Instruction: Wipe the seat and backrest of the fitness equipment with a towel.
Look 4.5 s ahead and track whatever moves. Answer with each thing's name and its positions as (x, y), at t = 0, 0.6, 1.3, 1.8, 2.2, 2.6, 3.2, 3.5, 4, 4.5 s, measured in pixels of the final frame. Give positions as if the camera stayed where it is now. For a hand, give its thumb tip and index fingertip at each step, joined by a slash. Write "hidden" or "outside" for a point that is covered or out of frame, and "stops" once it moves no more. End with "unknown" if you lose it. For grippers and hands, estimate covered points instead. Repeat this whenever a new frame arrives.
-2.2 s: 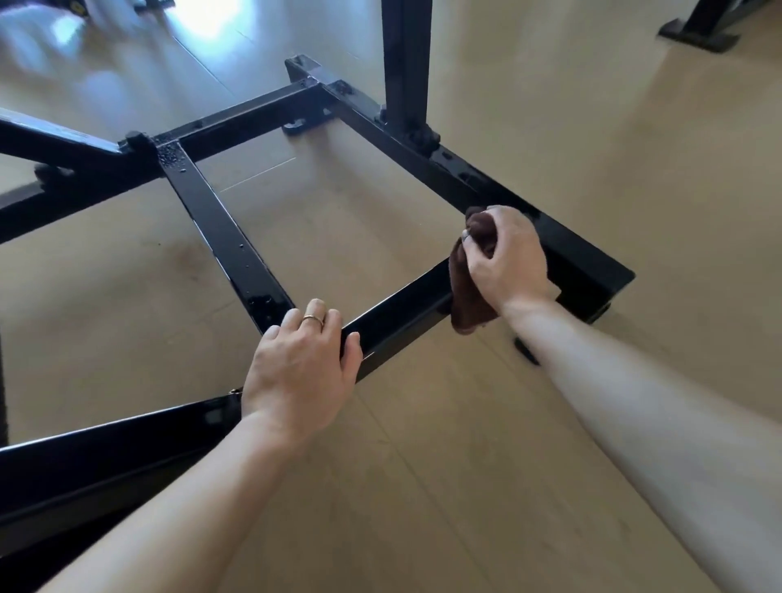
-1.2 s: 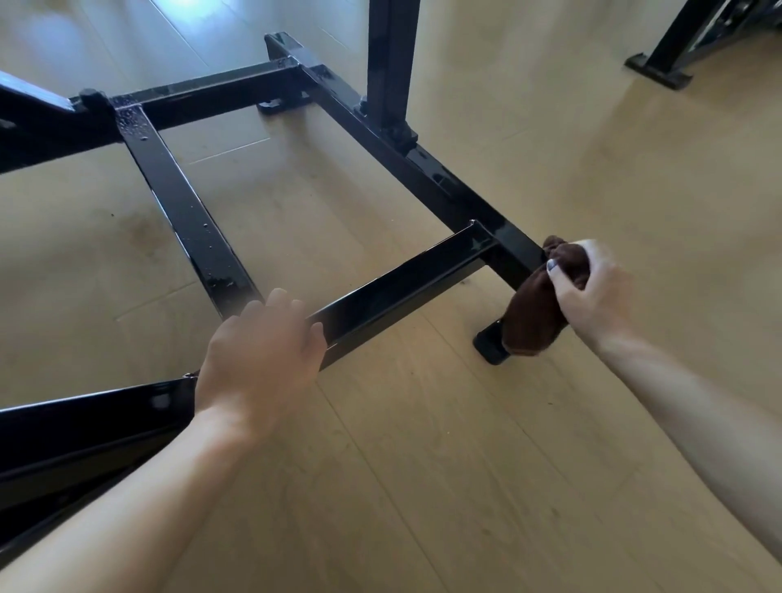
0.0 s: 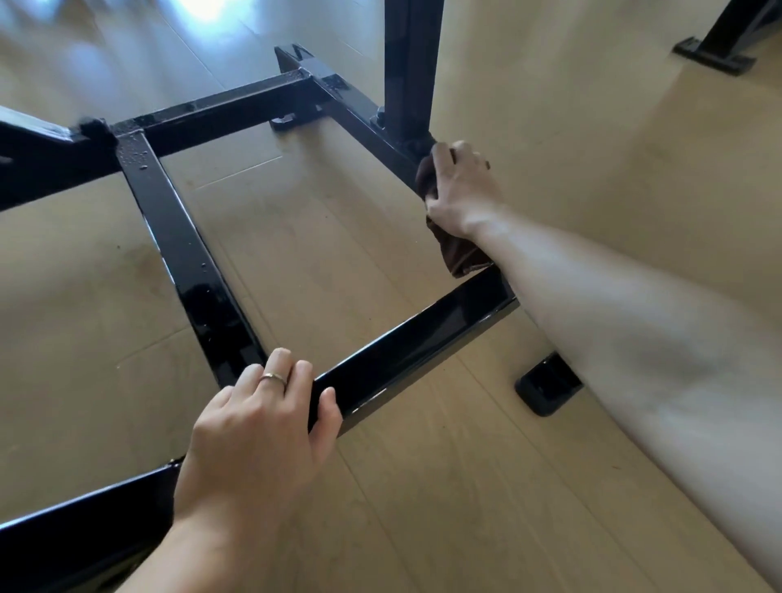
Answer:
brown towel: (450, 226) (491, 279) (266, 398) (253, 410) (246, 381) (243, 312) (237, 329) (212, 255) (168, 192) (234, 296)
left hand: (317, 381)/(288, 399) (319, 384)/(292, 391) (257, 468)/(214, 414) (268, 454)/(249, 353) (269, 392)/(258, 332) (266, 306)/(227, 282) (270, 333)/(236, 307) (231, 251)/(195, 235) (192, 191)/(145, 175) (252, 290)/(219, 275)
right hand: (432, 193)/(439, 157) (511, 274)/(516, 257) (257, 379)/(275, 348) (228, 416)/(250, 357) (317, 357)/(306, 343) (309, 374)/(307, 373) (284, 344)/(305, 367) (301, 357)/(314, 389) stops

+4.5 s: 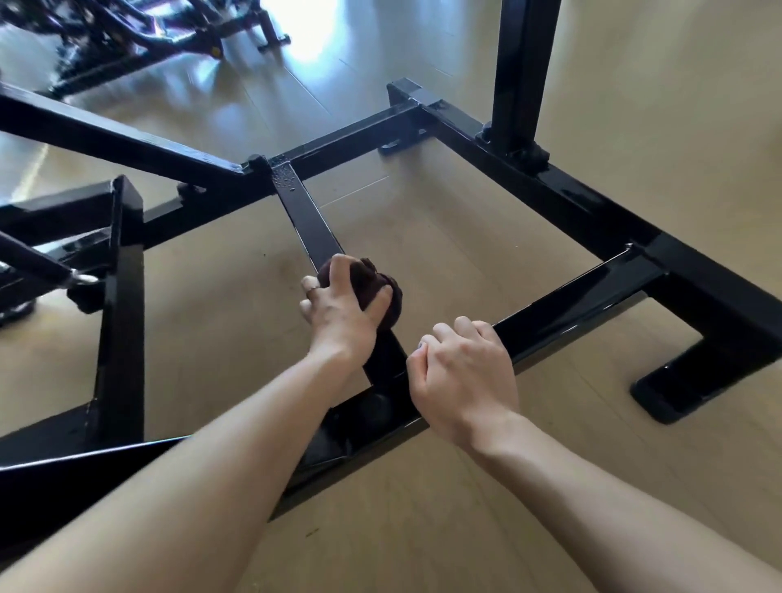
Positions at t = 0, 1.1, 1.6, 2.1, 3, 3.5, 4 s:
brown towel: (367, 287) (246, 358) hidden hidden outside outside outside
left hand: (381, 283)/(356, 270) (262, 330)/(230, 291) unknown
right hand: (427, 339)/(433, 372) (441, 356)/(433, 371) unknown

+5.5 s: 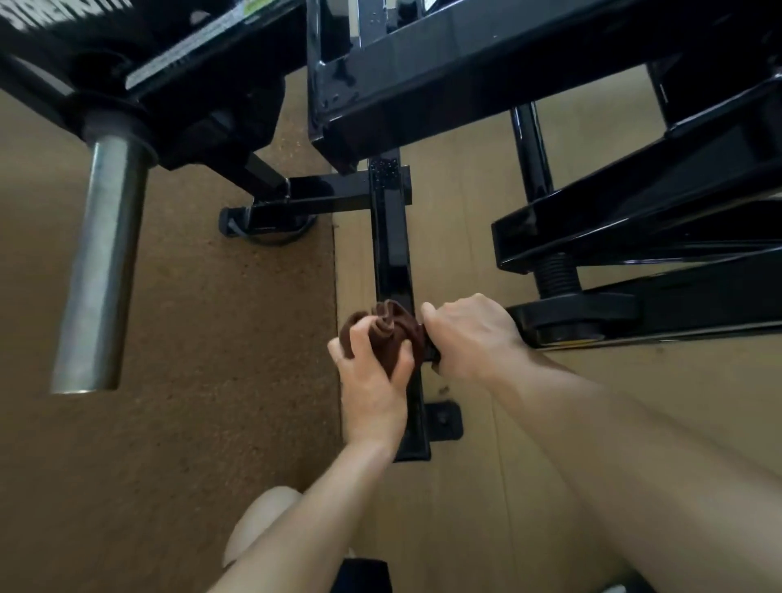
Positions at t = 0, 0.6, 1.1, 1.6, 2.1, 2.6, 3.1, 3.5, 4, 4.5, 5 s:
brown towel: (386, 335) (382, 198) (386, 207) (389, 187) (389, 238) (388, 300) (407, 430) (506, 57) outside outside outside
left hand: (406, 342)/(379, 318) (393, 190)/(370, 178) (402, 206)/(377, 192) (405, 186)/(380, 178) (404, 235)/(382, 223) (408, 303)/(382, 285) (410, 413)/(391, 402) (535, 20)/outside outside outside outside
right hand: (436, 341)/(436, 323) (444, 340)/(441, 328) (440, 345)/(436, 329) (441, 342)/(437, 328) (437, 343)/(434, 326) (435, 346)/(432, 326) (457, 370)/(424, 315) outside outside outside outside

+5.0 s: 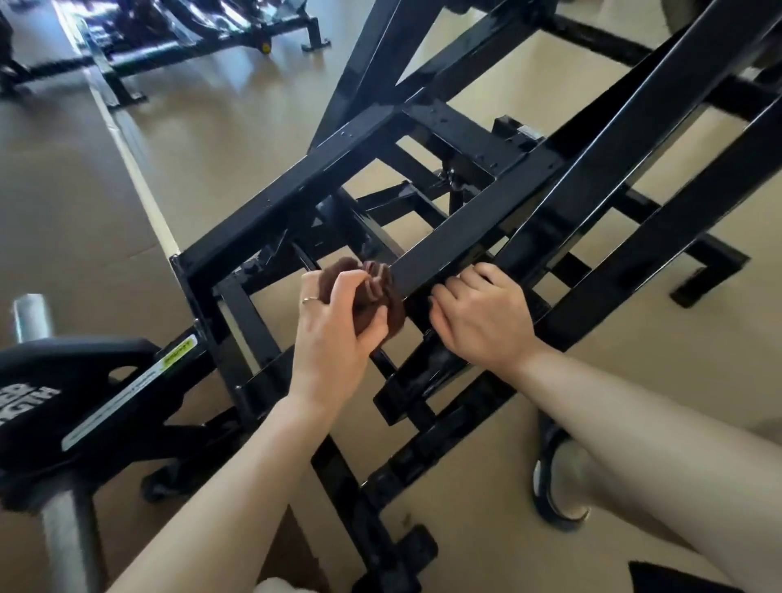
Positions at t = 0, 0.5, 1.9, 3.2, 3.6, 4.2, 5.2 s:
brown towel: (364, 297) (453, 221) (494, 195) (700, 25) (627, 85) (632, 63) (448, 101)
left hand: (383, 311)/(366, 279) (474, 233)/(462, 198) (511, 205)/(504, 179) (729, 15)/(725, 12) (629, 115)/(647, 91) (637, 82)/(642, 57) (455, 86)/(439, 77)
right hand: (436, 289)/(453, 300) (499, 259)/(490, 265) (594, 138)/(582, 154) (600, 134)/(588, 145) (594, 138)/(581, 149) stops

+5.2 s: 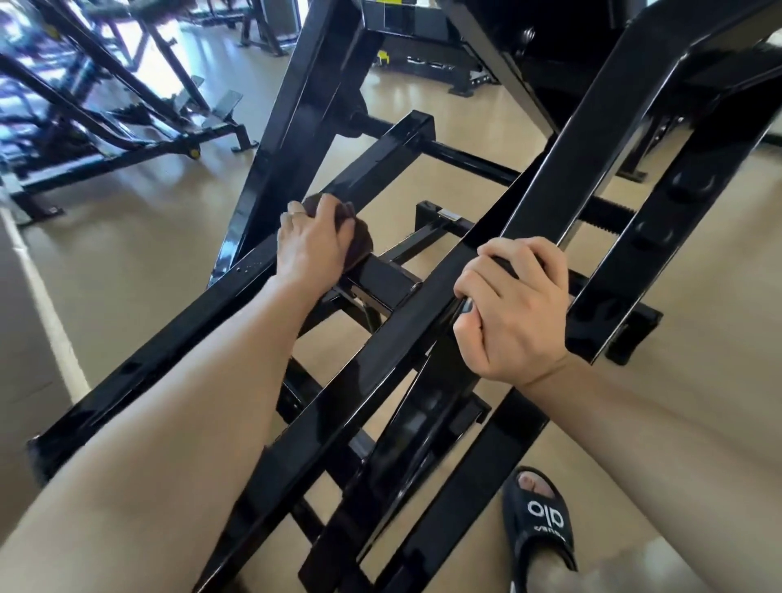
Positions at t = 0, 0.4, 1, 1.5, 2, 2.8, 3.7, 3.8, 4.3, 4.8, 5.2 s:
brown towel: (342, 230) (406, 283) (373, 256) (372, 258) (366, 271) (315, 231) (409, 255) (406, 255) (386, 281) (314, 382) (273, 349)
left hand: (346, 218)/(330, 209) (410, 274)/(401, 254) (377, 243)/(359, 238) (373, 244)/(353, 241) (367, 261)/(347, 259) (319, 219)/(302, 214) (419, 256)/(418, 246) (417, 254)/(419, 242) (395, 294)/(396, 278) (321, 382)/(330, 365) (281, 345)/(281, 330)
right hand: (468, 290)/(468, 287) (468, 288)/(468, 285) (455, 284)/(472, 284) (426, 305)/(464, 317) (417, 313)/(460, 310) (414, 288)/(463, 308) (393, 290)/(433, 319) (396, 288)/(434, 318) (397, 286)/(435, 317) (395, 287)/(439, 318) (338, 320)/(378, 335)

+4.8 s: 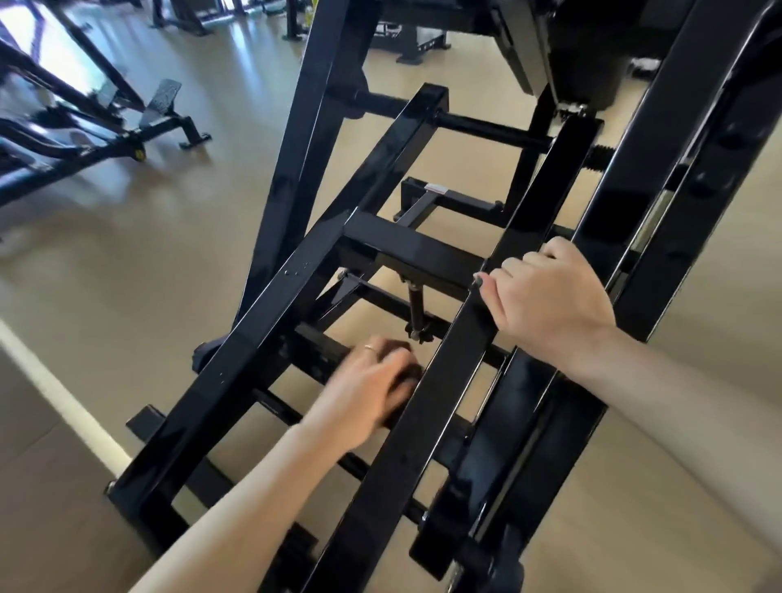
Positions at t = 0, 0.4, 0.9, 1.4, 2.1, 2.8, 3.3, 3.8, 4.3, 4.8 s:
brown towel: (397, 373) (340, 348) (329, 353) (335, 375) (333, 366) (339, 380) (373, 421) (349, 429) (291, 426) (349, 459)
left hand: (407, 372)/(406, 353) (349, 343)/(342, 328) (331, 347)/(325, 332) (344, 381)/(337, 357) (317, 347)/(298, 349) (351, 368)/(341, 362) (375, 415)/(384, 383) (334, 466)/(350, 433) (300, 423)/(309, 395) (371, 491)/(393, 462)
right hand: (486, 266)/(522, 290) (427, 307)/(454, 316) (405, 342)/(432, 365) (413, 338)/(433, 362) stops

